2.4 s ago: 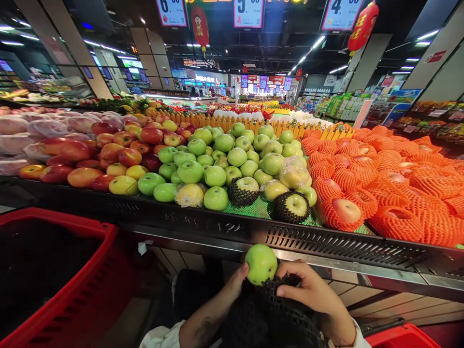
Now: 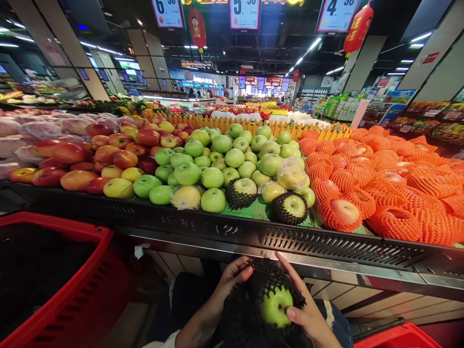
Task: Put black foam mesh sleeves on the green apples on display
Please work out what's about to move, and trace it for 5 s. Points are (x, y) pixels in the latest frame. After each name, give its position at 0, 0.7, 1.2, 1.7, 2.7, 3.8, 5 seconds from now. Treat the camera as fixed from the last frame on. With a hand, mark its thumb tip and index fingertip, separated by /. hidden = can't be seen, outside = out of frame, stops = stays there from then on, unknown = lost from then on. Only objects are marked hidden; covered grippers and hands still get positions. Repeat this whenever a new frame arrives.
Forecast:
green apple: (276, 305) (281, 293) (273, 315) (240, 238) (236, 190) (273, 180) (269, 185)
black foam mesh sleeve: (274, 285) (283, 295) (275, 308) (244, 237) (237, 190) (273, 180) (269, 185)
black foam mesh sleeve: (238, 317) hidden hidden (245, 280) (254, 225) (286, 214) (271, 213)
plastic-wrapped green apple: (273, 191) (273, 191) (273, 191) (273, 191) hidden (303, 169) (301, 171)
left hand: (254, 269)/(255, 270) (259, 329)/(264, 279) (277, 330)/(281, 280) (253, 248)/(234, 219) (251, 194)/(225, 182) (285, 186)/(265, 174) (278, 185)/(258, 172)
right hand: (290, 314)/(276, 256) (289, 298)/(274, 275) (275, 323)/(261, 296) (283, 222)/(306, 206) (267, 189)/(264, 188) (292, 174)/(307, 165) (290, 178)/(306, 165)

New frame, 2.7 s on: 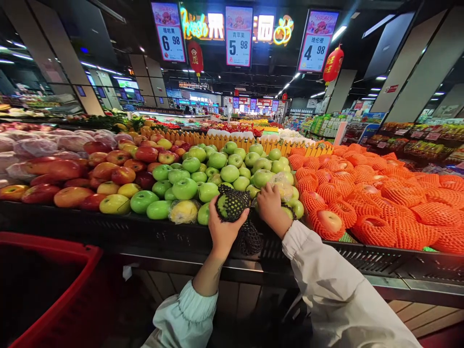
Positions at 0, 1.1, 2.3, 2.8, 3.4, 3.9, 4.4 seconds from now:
green apple: (232, 204) (265, 194) (262, 198) stops
black foam mesh sleeve: (233, 204) (265, 194) (262, 198) stops
black foam mesh sleeve: (249, 237) (278, 225) (265, 224) (282, 254) (265, 238) (260, 221) (256, 227)
left hand: (245, 208)/(221, 196) (276, 199)/(258, 188) (270, 198)/(252, 187) (289, 232)/(266, 208) (275, 204)/(259, 200) (273, 201)/(258, 198) (267, 209)/(256, 195)
right hand: (260, 202)/(258, 201) (282, 188)/(295, 179) (280, 192)/(294, 180) stops

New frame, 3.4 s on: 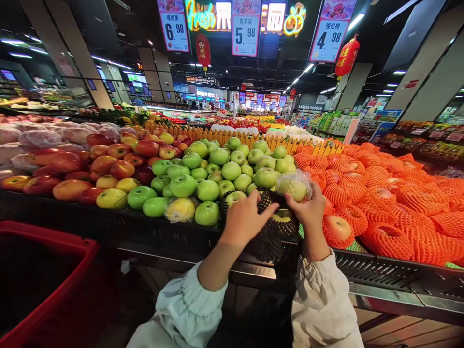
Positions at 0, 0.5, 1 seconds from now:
black foam mesh sleeve: (265, 242) (261, 223) (257, 228)

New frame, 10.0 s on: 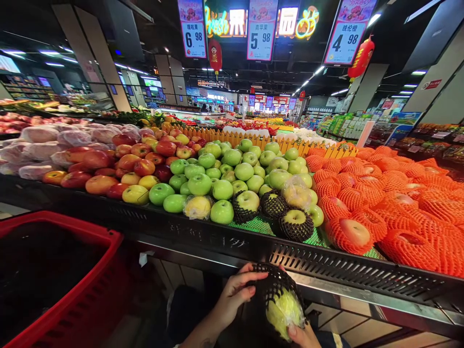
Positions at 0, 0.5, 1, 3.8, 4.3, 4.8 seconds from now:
black foam mesh sleeve: (276, 288) (279, 308) (279, 310) (219, 171) stops
plastic-wrapped green apple: (284, 311) (288, 315) (274, 316) (219, 168) stops
left hand: (256, 287)/(264, 277) outside/(278, 283) outside/(281, 282) unknown

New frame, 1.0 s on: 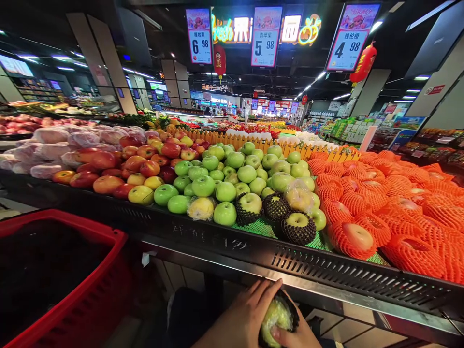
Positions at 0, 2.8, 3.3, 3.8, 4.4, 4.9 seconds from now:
black foam mesh sleeve: (281, 314) (223, 173) stops
plastic-wrapped green apple: (276, 320) (222, 170) stops

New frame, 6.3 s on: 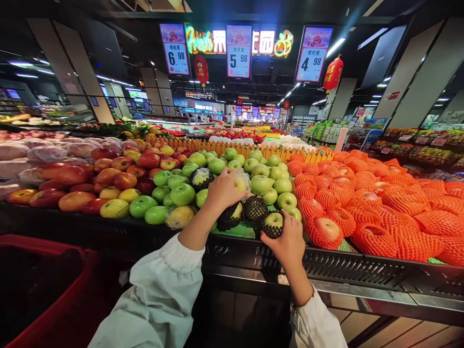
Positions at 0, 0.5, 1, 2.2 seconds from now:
green apple: (254, 209) (259, 210) (255, 208) (252, 221)
black foam mesh sleeve: (254, 210) (259, 212) (255, 210) (251, 224)
black foam mesh sleeve: (226, 218) (227, 208) hidden hidden
left hand: (249, 191)/(240, 176) (275, 209)/(254, 200) (270, 209)/(254, 196) (256, 208)/(248, 201)

